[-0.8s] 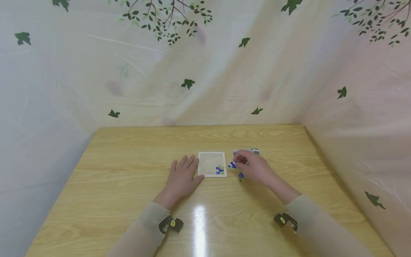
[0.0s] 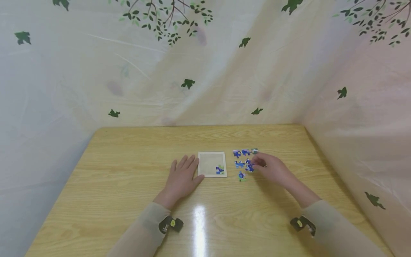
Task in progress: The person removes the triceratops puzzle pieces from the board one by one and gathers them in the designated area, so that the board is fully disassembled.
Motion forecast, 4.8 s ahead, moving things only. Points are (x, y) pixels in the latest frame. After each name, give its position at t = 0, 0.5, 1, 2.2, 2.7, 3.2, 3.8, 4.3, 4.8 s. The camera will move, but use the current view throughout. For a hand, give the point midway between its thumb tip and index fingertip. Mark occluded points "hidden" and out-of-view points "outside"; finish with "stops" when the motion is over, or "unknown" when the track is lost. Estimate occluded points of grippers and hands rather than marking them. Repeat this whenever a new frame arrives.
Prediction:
dark blue jigsaw piece: (249, 168) (253, 174) (253, 176) stops
right hand: (252, 165) (255, 171) (255, 173) (253, 170) (234, 167) (222, 170) (221, 170) (220, 170) (221, 167)

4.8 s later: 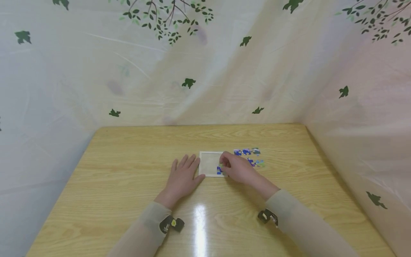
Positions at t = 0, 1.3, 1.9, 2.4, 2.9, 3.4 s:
blue and green jigsaw piece: (220, 170) (254, 160) (266, 170) (268, 175) stops
right hand: (222, 166) (255, 157) (265, 165) (267, 171) stops

